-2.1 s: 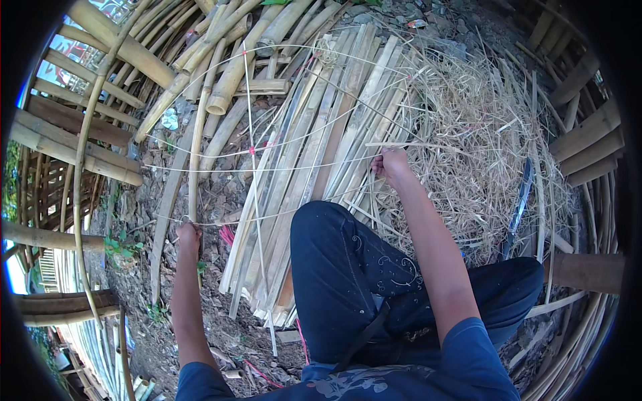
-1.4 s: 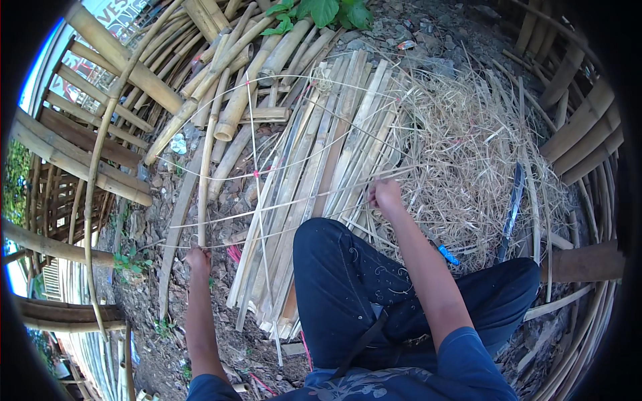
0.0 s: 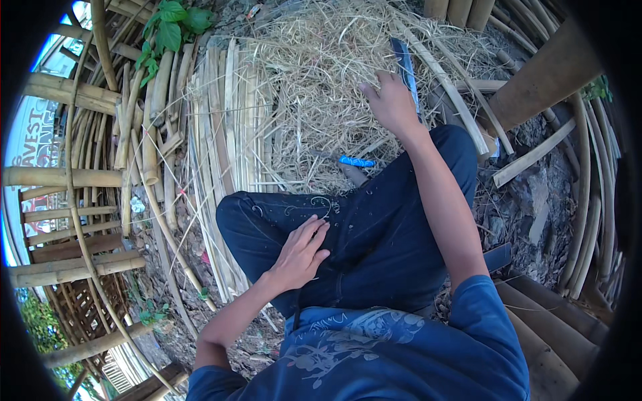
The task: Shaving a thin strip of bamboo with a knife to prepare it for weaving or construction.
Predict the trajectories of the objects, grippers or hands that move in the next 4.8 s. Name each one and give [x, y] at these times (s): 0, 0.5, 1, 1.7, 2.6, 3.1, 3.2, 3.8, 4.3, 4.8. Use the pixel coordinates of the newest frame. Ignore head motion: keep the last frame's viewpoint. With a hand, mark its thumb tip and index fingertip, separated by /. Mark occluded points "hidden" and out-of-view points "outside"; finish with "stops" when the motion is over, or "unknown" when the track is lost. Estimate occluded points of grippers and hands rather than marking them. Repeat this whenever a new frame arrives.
left hand: [323, 248]/[324, 222] [266, 267]/[258, 249] [274, 272]/[277, 241] [269, 175]/[265, 146] [290, 212]/[298, 190] [305, 256]/[321, 239] [292, 227]/[304, 204] [302, 233]/[296, 237] [281, 159]/[276, 155] [302, 227]/[303, 215]
right hand: [366, 86]/[382, 77] [400, 127]/[403, 121] [457, 176]/[479, 159] [490, 244]/[492, 261] [500, 252]/[509, 284] [449, 223]/[467, 219] [450, 223]/[469, 220] [444, 222]/[465, 217] [442, 222]/[464, 216] [440, 220]/[462, 212]

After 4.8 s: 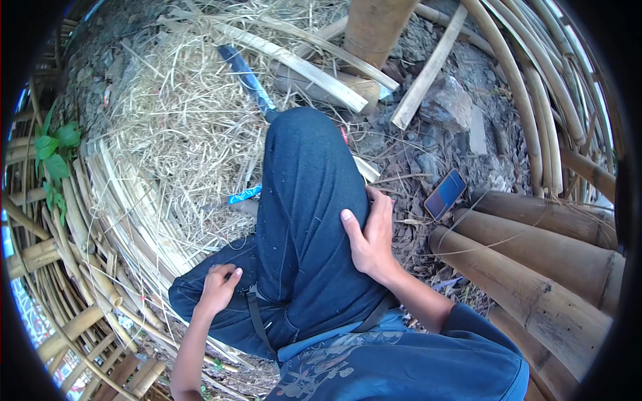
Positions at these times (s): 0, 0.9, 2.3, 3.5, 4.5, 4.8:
blue-handled knife: [235, 197] hidden [208, 100] [185, 84] [157, 84] [129, 64]
thin bamboo strip: hidden hidden hidden [131, 121] [90, 112] [57, 66]
left hand: [237, 278]/[233, 265] [197, 257]/[181, 253] [191, 253]/[180, 253] [194, 249]/[186, 247] [199, 241]/[193, 239] [199, 238]/[193, 238]
right hand: [346, 214]/[372, 187] [257, 202]/[253, 198] [202, 112]/[218, 107] [183, 87]/[186, 81] [156, 92]/[160, 86] [112, 68]/[118, 70]

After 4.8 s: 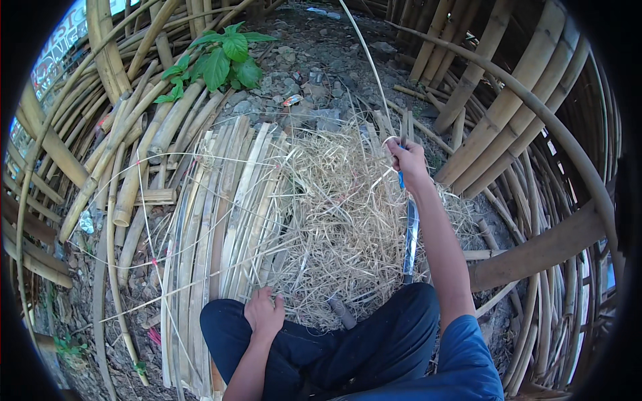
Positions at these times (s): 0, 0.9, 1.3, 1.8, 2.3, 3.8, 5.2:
blue-handled knife: [401, 160] [428, 205] [416, 249] [374, 336] [403, 306] [398, 281] [360, 369]
thin bamboo strip: [371, 62] [336, 38] [316, 81] [215, 191] [193, 206] [212, 267] [281, 348]
left hand: [278, 297]/[270, 291] [279, 291]/[269, 285] [268, 274]/[266, 263] [153, 130]/[177, 119] [91, 150]/[104, 135] [124, 247]/[125, 243] [177, 300]/[178, 301]
right hand: [388, 140]/[384, 144] [407, 202]/[403, 204] [397, 253]/[391, 257] [356, 343]/[353, 342] [385, 304]/[384, 299] [407, 275]/[405, 270] [354, 351]/[351, 352]

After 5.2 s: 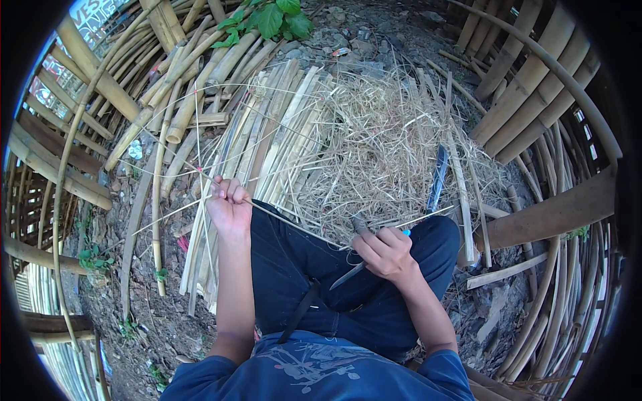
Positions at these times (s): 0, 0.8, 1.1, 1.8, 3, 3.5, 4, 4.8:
blue-handled knife: [365, 264] [379, 202] [381, 186] [381, 183] [345, 208] [313, 243] [316, 239] [335, 220]
thin bamboo strip: [296, 226] [240, 111] [292, 154] [316, 169] [340, 193] [335, 199] [337, 202] [330, 208]
left hand: [215, 177]/[216, 178] [234, 171]/[250, 172] [272, 211]/[285, 215] [296, 235]/[311, 231] [298, 260]/[310, 250] [297, 263]/[311, 254] [296, 273]/[308, 265] [287, 287]/[300, 280]
right hand: [363, 244]/[359, 240] [371, 215]/[370, 176] [388, 188]/[389, 169] [385, 172]/[371, 185] [344, 210]/[343, 219] [315, 244]/[317, 254] [318, 243]/[320, 252] [336, 223]/[338, 233]

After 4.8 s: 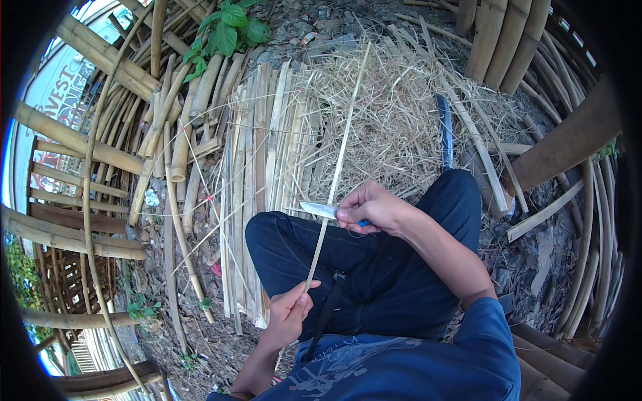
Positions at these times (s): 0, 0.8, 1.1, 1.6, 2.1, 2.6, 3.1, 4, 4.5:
blue-handled knife: [334, 213] [342, 207] [362, 175] [370, 165] [386, 146] [330, 206] [329, 218] [342, 195] [358, 168]
thin bamboo strip: [330, 200] [333, 205] [337, 215] [335, 222] [341, 224] [325, 219] [322, 222] [323, 232] [327, 237]
left hand: [306, 292]/[318, 281] [304, 299]/[312, 287] [304, 301]/[312, 290] [297, 309]/[305, 301] [295, 317]/[307, 316] [318, 254]/[327, 246] [314, 255]/[326, 264] [311, 275]/[323, 269] [308, 292]/[318, 287]
right hand: [336, 215]/[342, 225] [344, 207]/[349, 217] [365, 178]/[367, 189] [370, 169]/[372, 180] [371, 146]/[378, 157] [331, 214]/[339, 214] [326, 225]/[347, 224] [341, 201]/[361, 205] [358, 169]/[370, 185]

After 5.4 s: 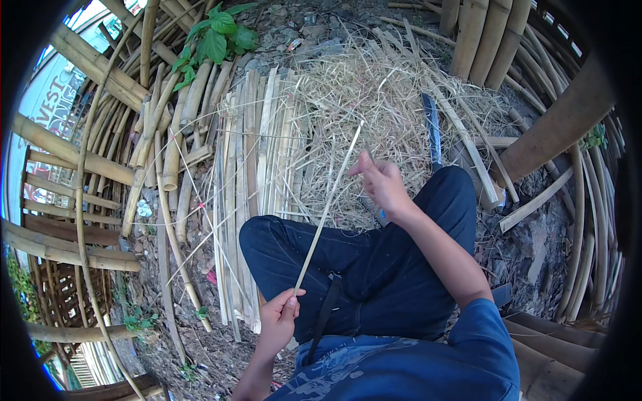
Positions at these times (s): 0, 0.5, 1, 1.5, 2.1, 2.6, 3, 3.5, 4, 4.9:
blue-handled knife: [375, 190] [370, 186] [314, 254] [319, 247] [350, 188] [365, 161] [311, 265] [322, 238] [344, 189] [370, 192]
thin bamboo strip: [314, 246] [328, 242] [320, 234] [321, 234] [326, 236] [313, 244] [311, 239] [306, 234] [309, 242] [334, 244]
left hand: [295, 297]/[303, 291] [314, 269]/[328, 268] [315, 262]/[321, 267] [315, 266]/[319, 252] [307, 289]/[312, 278] [298, 298]/[305, 288] [304, 274]/[312, 284] [305, 276]/[307, 260] [305, 281]/[306, 264] [318, 279]/[322, 261]
right hand: [366, 149]/[357, 176] [364, 158]/[352, 180] [316, 257]/[323, 268] [320, 247]/[338, 258] [352, 187]/[357, 201] [368, 156]/[368, 181] [305, 273]/[324, 267] [315, 245]/[337, 241] [340, 192]/[362, 199] [352, 173]/[351, 192]

